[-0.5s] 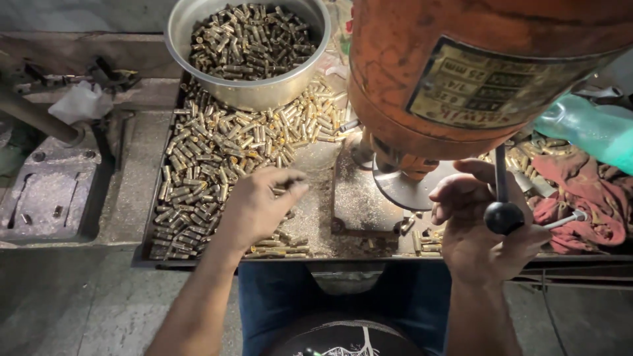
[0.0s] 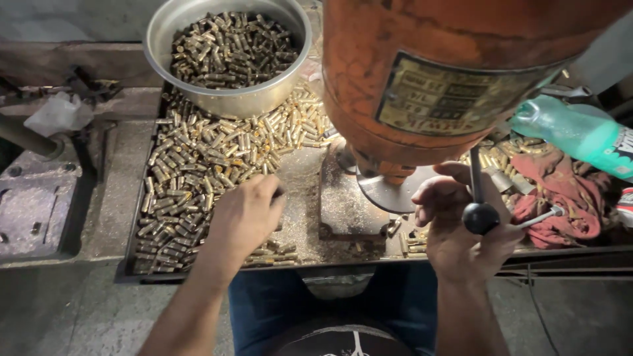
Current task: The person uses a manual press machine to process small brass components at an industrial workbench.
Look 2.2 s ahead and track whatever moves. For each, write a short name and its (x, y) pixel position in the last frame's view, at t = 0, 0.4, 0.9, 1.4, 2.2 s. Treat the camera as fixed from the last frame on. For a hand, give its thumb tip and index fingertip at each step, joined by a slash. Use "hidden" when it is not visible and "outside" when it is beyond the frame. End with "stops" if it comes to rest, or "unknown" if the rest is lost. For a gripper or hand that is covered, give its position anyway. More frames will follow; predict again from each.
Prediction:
press lever with black ball knob: (480, 215) (484, 217) (465, 212) (450, 195) (484, 214)
small brass cylinder: hidden (351, 178) (360, 182) (363, 183) (259, 196)
left hand: (284, 199)/(278, 192) (348, 188)/(346, 173) (358, 187)/(352, 175) (358, 188)/(353, 175) (283, 199)/(286, 190)
right hand: (529, 236)/(444, 173) (536, 252)/(445, 171) (493, 222)/(446, 172) (462, 203)/(454, 171) (532, 237)/(450, 167)

